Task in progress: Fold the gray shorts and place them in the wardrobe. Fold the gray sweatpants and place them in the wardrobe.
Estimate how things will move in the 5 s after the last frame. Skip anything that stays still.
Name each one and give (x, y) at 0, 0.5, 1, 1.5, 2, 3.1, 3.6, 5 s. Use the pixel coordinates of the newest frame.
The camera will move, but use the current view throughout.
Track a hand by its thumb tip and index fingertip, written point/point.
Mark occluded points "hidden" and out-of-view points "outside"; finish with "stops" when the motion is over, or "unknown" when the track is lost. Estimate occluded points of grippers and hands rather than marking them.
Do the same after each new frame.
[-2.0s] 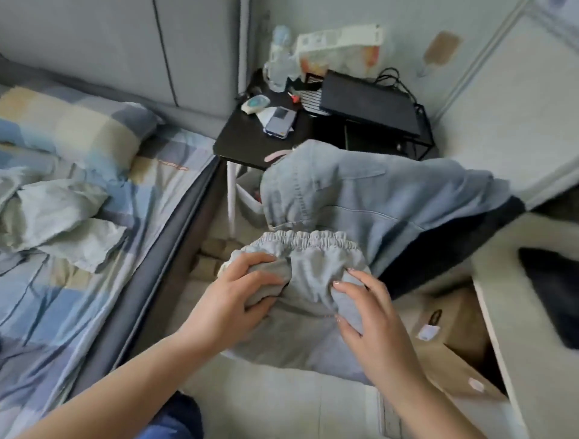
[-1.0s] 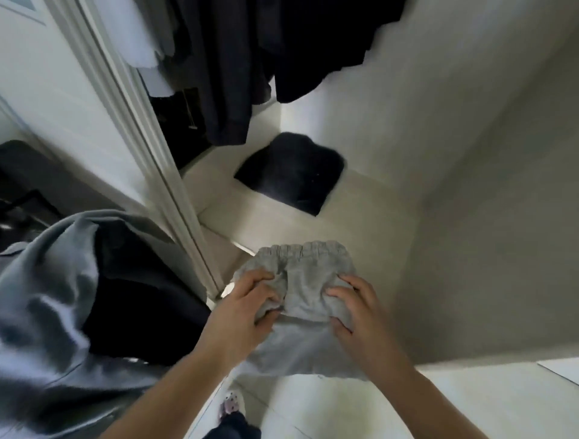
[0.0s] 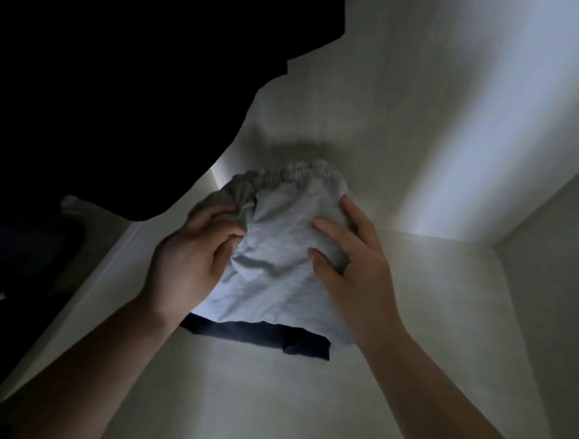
gray shorts with white drawstring: (276, 253) (265, 269) (260, 269) (259, 263) (259, 263) hidden hidden hidden
left hand: (231, 234)/(239, 237) (213, 259)/(225, 242) (259, 261)/(260, 233) (253, 252)/(232, 224) (268, 382)/(251, 341) unknown
right hand: (313, 254)/(312, 222) (286, 277)/(289, 250) (258, 264)/(260, 231) (267, 255)/(279, 221) (290, 346)/(288, 320) unknown

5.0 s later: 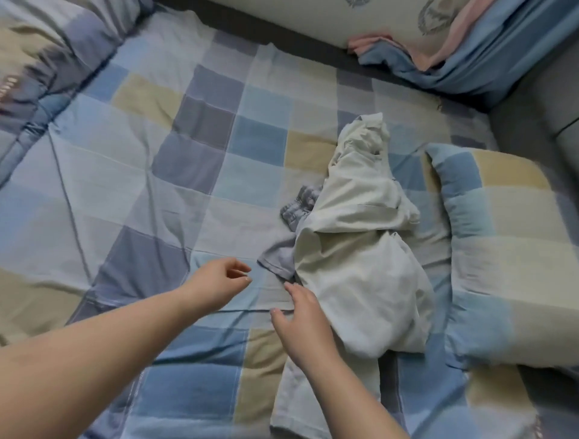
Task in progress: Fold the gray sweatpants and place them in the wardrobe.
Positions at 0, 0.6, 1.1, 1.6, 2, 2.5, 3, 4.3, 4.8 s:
gray sweat shorts with gray drawstring: (289, 235) (291, 232) (297, 237) (293, 271) (333, 208) hidden hidden hidden hidden
left hand: (250, 276)/(251, 271) (285, 229)/(271, 208) (296, 234)/(284, 238) (303, 235)/(295, 234) (409, 102)/(426, 74) unknown
right hand: (272, 304)/(284, 276) (290, 264)/(299, 228) (288, 254)/(304, 228) (292, 209)/(291, 229) (391, 13)/(374, 54) unknown

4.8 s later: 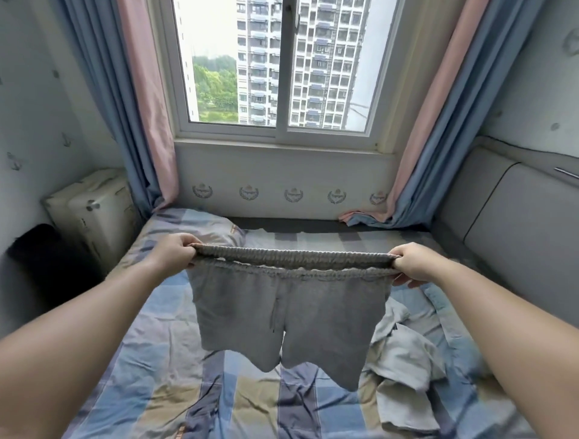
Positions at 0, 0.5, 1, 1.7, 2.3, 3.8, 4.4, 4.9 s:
gray sweat shorts with gray drawstring: (288, 312) (302, 349) (310, 329) (313, 371) outside (284, 420) (287, 420) (313, 420)
left hand: (186, 252)/(202, 252) (212, 281)/(224, 285) (239, 283)/(243, 278) (221, 349)/(229, 344) (243, 374)/(249, 372) (247, 396)/(242, 380) (245, 437)/(242, 403) outside/(323, 431)
right hand: (400, 261)/(383, 269) (414, 306)/(402, 319) (395, 287)/(387, 292) (409, 364)/(400, 369) (414, 381)/(408, 383) (261, 368)/(256, 364) (249, 381)/(248, 382) (304, 377)/(303, 361)

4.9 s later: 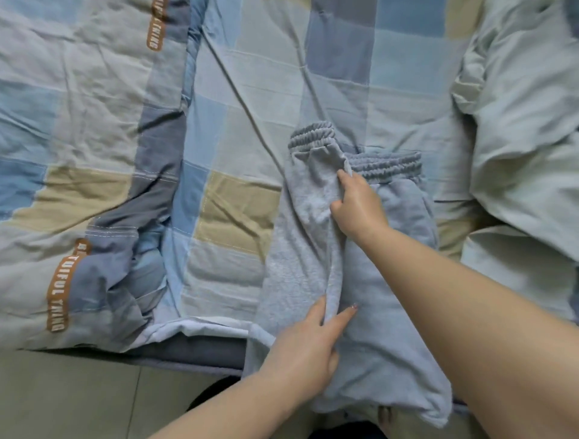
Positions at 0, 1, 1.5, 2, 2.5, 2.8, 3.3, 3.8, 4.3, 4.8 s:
gray sweat shorts with gray drawstring: (339, 276) (386, 282) (382, 279) (384, 301) (388, 299) (390, 302) (391, 305) (386, 306) (380, 309) (415, 332)
left hand: (329, 343)/(355, 301) (467, 378)/(482, 343) (364, 384)/(366, 369) (317, 386)/(309, 383) (336, 404)/(323, 417) (343, 408)/(339, 413) (337, 408)/(332, 400) (319, 391)/(300, 378) (324, 415)/(325, 410) (336, 367)/(354, 372)
right hand: (338, 197)/(343, 165) (443, 287)/(457, 264) (440, 385)/(444, 389) (445, 418)/(439, 419) (443, 419)/(451, 403) (440, 409)/(442, 419) (447, 423)/(449, 431) (445, 421)/(447, 425) (449, 437)/outside (522, 424)/(511, 428)

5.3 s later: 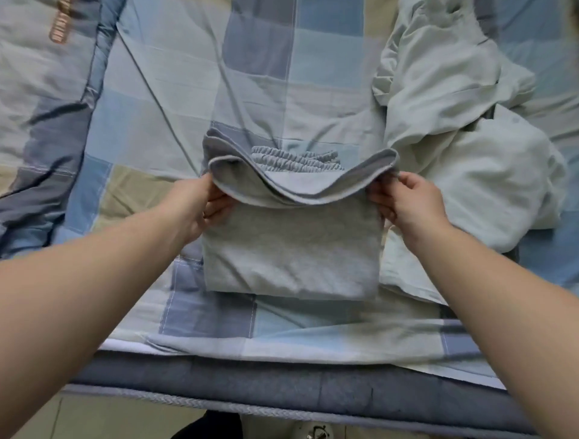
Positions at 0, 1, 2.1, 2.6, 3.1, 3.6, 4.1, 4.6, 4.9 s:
left hand: (224, 175)/(220, 181) (275, 246)/(267, 189) unknown
right hand: (382, 171)/(377, 177) (312, 241)/(331, 194) unknown

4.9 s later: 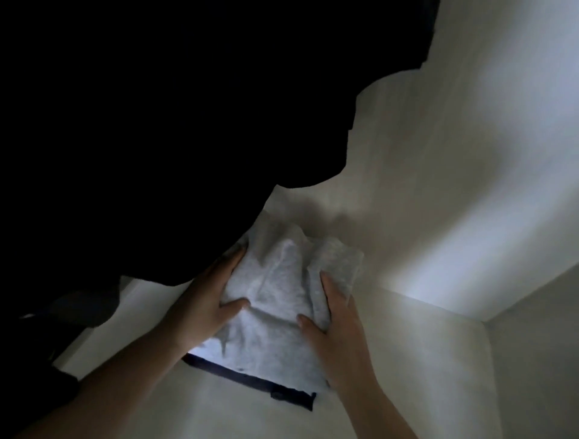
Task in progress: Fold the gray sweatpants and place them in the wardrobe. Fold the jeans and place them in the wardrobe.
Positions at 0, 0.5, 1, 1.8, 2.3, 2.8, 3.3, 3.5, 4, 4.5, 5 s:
gray sweat shorts with gray drawstring: (276, 303) (261, 306) (264, 302) (262, 297) (262, 297) (262, 297) (262, 297) (262, 297) (262, 297) hidden hidden
left hand: (249, 302)/(244, 244) (254, 289)/(245, 259) (270, 296)/(263, 271) (270, 311)/(266, 284) (271, 393)/(284, 385) unknown
right hand: (297, 312)/(322, 266) (281, 310)/(302, 277) (268, 305)/(280, 274) (295, 335)/(298, 300) (339, 388)/(343, 343) unknown

